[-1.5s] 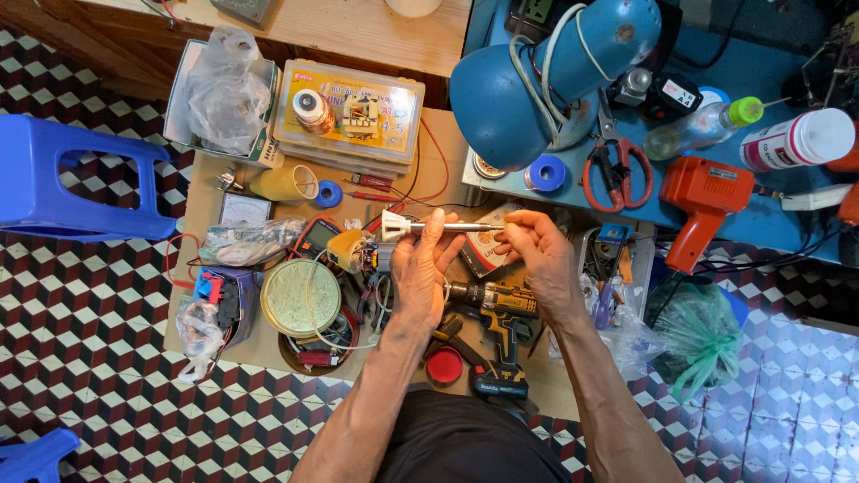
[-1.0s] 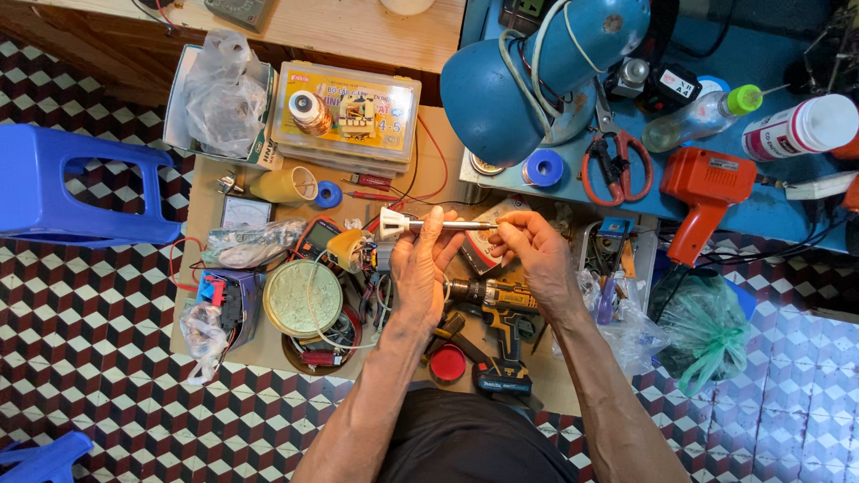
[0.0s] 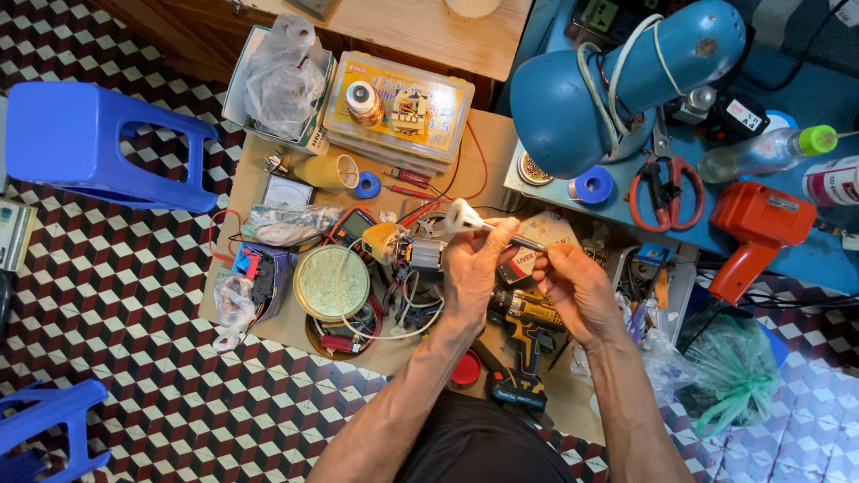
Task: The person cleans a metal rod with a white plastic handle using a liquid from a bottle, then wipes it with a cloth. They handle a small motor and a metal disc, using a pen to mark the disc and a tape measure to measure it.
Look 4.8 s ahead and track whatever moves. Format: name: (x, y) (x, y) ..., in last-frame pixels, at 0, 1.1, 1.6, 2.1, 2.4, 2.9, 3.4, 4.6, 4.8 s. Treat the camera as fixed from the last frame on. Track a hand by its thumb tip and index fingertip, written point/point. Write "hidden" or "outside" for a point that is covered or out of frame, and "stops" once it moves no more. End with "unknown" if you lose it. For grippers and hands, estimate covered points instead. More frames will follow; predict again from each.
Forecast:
metal rod with white plastic end: (494, 231) (505, 240) (482, 251) (487, 291) (491, 295) (496, 298) (496, 304) (497, 261) (522, 252)
left hand: (508, 227)/(508, 225) (512, 226)/(511, 217) (497, 243)/(482, 232) (484, 299)/(482, 282) (491, 303)/(486, 286) (496, 308)/(495, 289) (496, 314)/(499, 294) (502, 313)/(503, 285) (515, 323)/(511, 288)
right hand: (556, 252)/(546, 254) (547, 295)/(527, 302) (546, 315)/(530, 305) (505, 307)/(511, 261) (504, 311)/(505, 273) (507, 311)/(513, 284) (509, 321)/(514, 292) (516, 307)/(515, 289) (528, 303)/(517, 289)

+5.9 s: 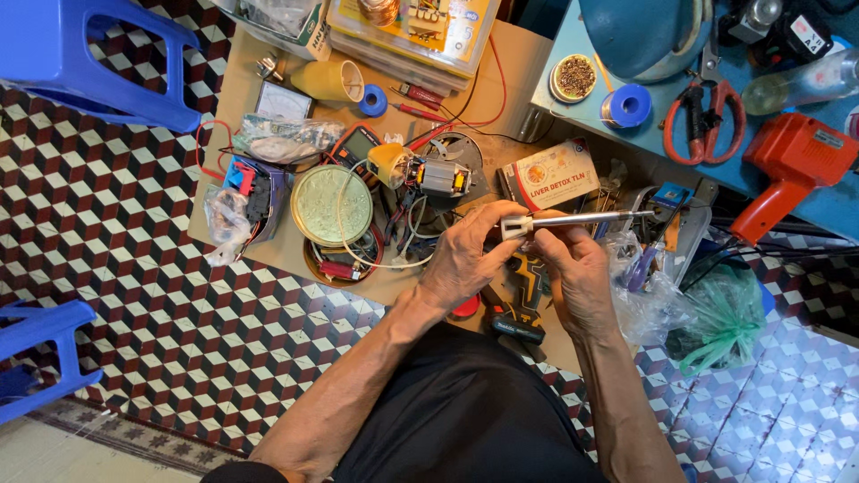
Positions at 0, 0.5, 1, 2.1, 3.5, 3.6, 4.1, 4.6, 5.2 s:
metal rod with white plastic end: (574, 220) (589, 236) (599, 246) (596, 249) (589, 241) (589, 241) (582, 224) (577, 223) (573, 224)
left hand: (518, 241)/(518, 208) (529, 258)/(531, 220) (538, 262)/(542, 231) (544, 267)/(544, 239) (536, 262)/(537, 238) (538, 262)/(537, 239) (526, 251)/(528, 238) (507, 233)/(525, 242) (514, 248)/(521, 248)
right hand: (544, 236)/(540, 215) (547, 245)/(545, 228) (553, 254)/(550, 238) (558, 260)/(556, 242) (547, 257)/(543, 240) (548, 257)/(542, 240) (550, 250)/(542, 237) (541, 245)/(535, 239) (539, 247)/(532, 238)

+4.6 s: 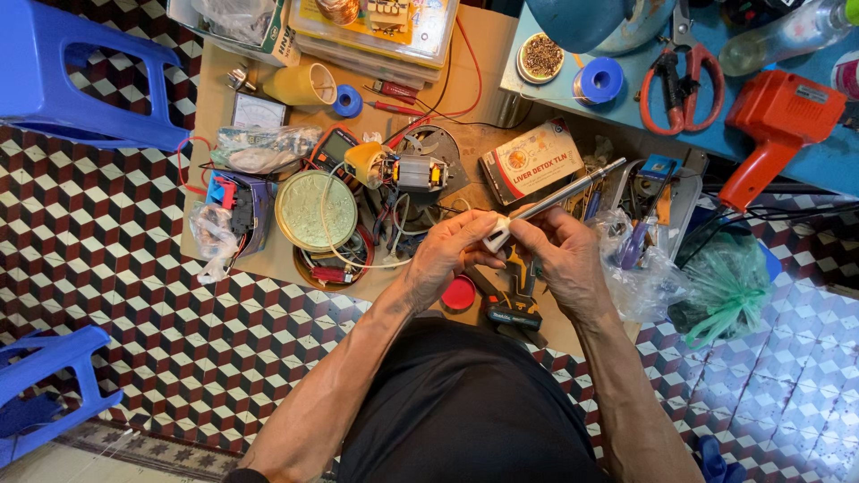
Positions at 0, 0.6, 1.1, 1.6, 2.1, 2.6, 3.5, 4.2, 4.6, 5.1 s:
metal rod with white plastic end: (554, 201) (551, 202) (546, 204) (544, 203) (543, 200) (482, 210) (512, 197) (479, 220) (432, 218) (365, 67)
left hand: (484, 218)/(505, 226) (492, 233)/(502, 232) (486, 236)/(496, 237) (487, 234)/(495, 240) (492, 234)/(499, 235) (472, 229)/(470, 227) (494, 226)/(483, 214) (452, 251)/(444, 237) (400, 256)/(391, 236) (323, 104)/(317, 95)
right hand: (520, 227)/(515, 221) (517, 229)/(511, 221) (518, 233)/(506, 233) (519, 229)/(506, 230) (520, 230)/(508, 230) (516, 254)/(508, 251) (513, 275)/(505, 273) (477, 233)/(464, 225) (422, 230)/(416, 226) (459, 210)/(456, 200)

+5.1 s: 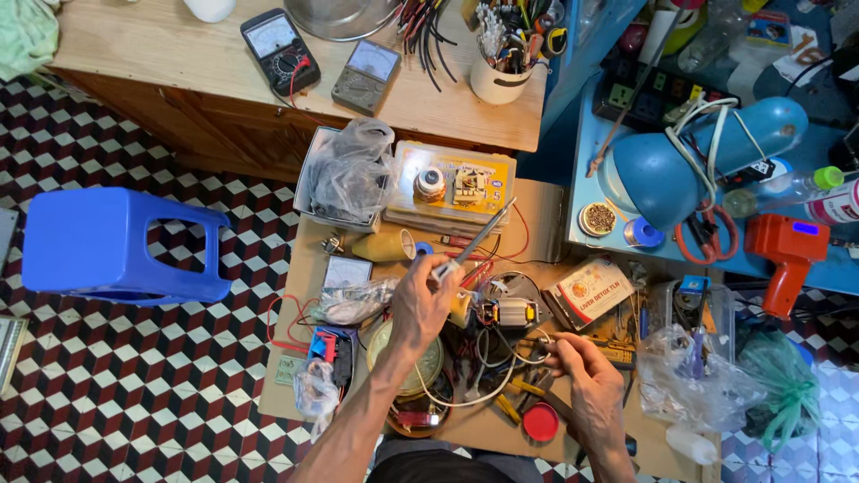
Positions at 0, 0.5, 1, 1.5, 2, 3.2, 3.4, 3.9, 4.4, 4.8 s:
metal rod with white plastic end: (475, 240) (400, 184) (431, 111) (422, 138) (318, 270) (427, 271) stops
small dark metal sleeve: (548, 339) (544, 315) (561, 318) (578, 321) hidden hidden hidden hidden hidden hidden
left hand: (457, 273)/(446, 265) (409, 190)/(398, 203) (420, 114)/(410, 100) (406, 153)/(393, 141) (305, 288)/(294, 280) (415, 276)/(401, 259) (432, 309)/(410, 285) (438, 320)/(423, 265) (434, 339)/(422, 278) (433, 340)/(412, 282)
right hand: (568, 345)/(558, 336) (560, 325)/(552, 316) (553, 324)/(550, 314) (595, 323)/(591, 315) (555, 331)/(552, 322) (549, 403)/(549, 391) (544, 397)/(543, 383) (538, 388)/(537, 374) (538, 394)/(537, 381) (532, 404)/(532, 391)

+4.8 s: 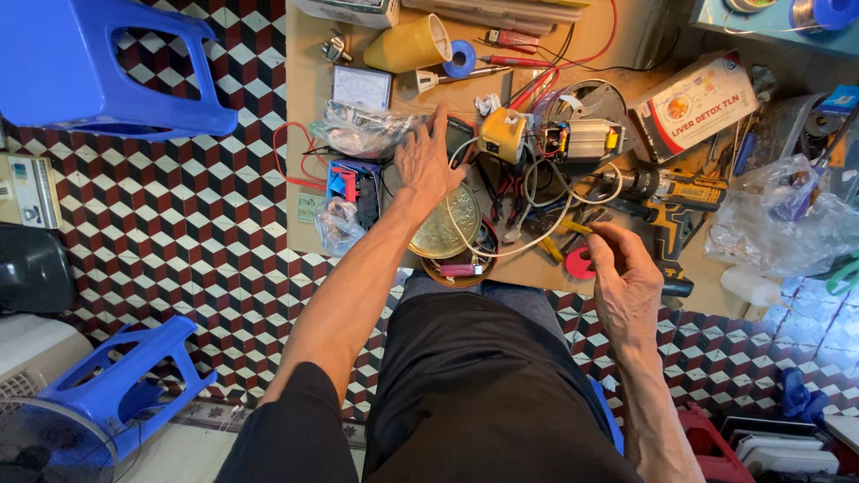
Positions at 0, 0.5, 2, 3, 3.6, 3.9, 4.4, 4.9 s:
small electric motor with yellow cap: (554, 138) (554, 138) (475, 106) (488, 64) (433, 84) (418, 94) (435, 91) (473, 81)
grey metal disc plate: (591, 110) (591, 110) (588, 131) (579, 139) (575, 130) (574, 131) (580, 131) (583, 136)
left hand: (470, 167)/(443, 88) (462, 189)/(456, 168) (490, 127)/(478, 73) (501, 86)/(497, 33) (457, 90)/(431, 66) (418, 87)/(410, 80) (447, 95)/(419, 84) (500, 88)/(469, 51)
right hand: (593, 242)/(593, 227) (506, 277)/(503, 253) (609, 181)/(610, 168) (581, 137)/(601, 106) (582, 128)/(603, 111) (583, 131)/(607, 129) (586, 141)/(594, 149) (585, 158)/(591, 163)

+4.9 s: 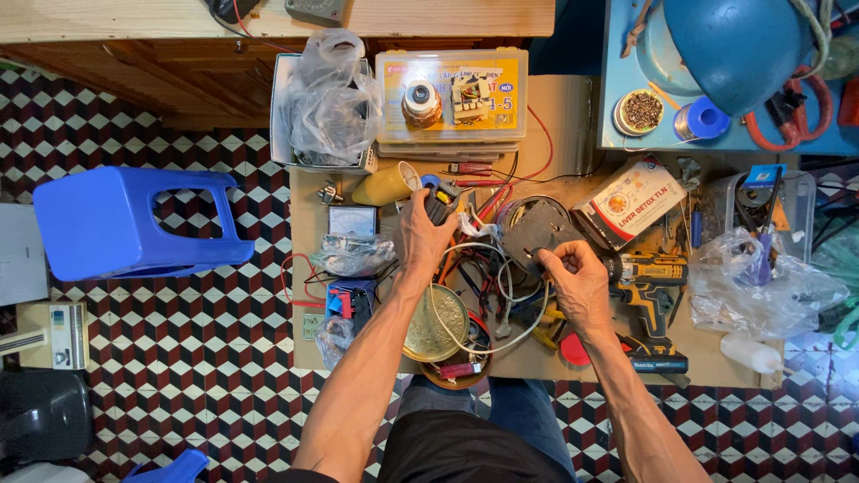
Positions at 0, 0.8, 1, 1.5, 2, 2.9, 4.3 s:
small electric motor with yellow cap: (439, 204) (470, 194) (472, 189) (475, 175) (468, 170) (448, 179) (448, 179)
small shiny metal fitting: (329, 195) (329, 195) (329, 195) (329, 195) (329, 195) (321, 186) (599, 234)
small dark metal sleeve: hidden hidden hidden (558, 274) (573, 260) (517, 278) (662, 242)
left hand: (459, 208)/(430, 184) (487, 204)/(471, 170) (490, 200)/(472, 166) (494, 184)/(479, 142) (488, 181)/(467, 143) (333, 174)/(302, 180) (628, 255)/(606, 254)
right hand: (543, 255)/(550, 258) (558, 266)/(565, 271) (566, 269)/(570, 275) (570, 266)/(572, 271) (571, 269)/(571, 274) (527, 289)/(513, 279) (691, 249)/(678, 241)

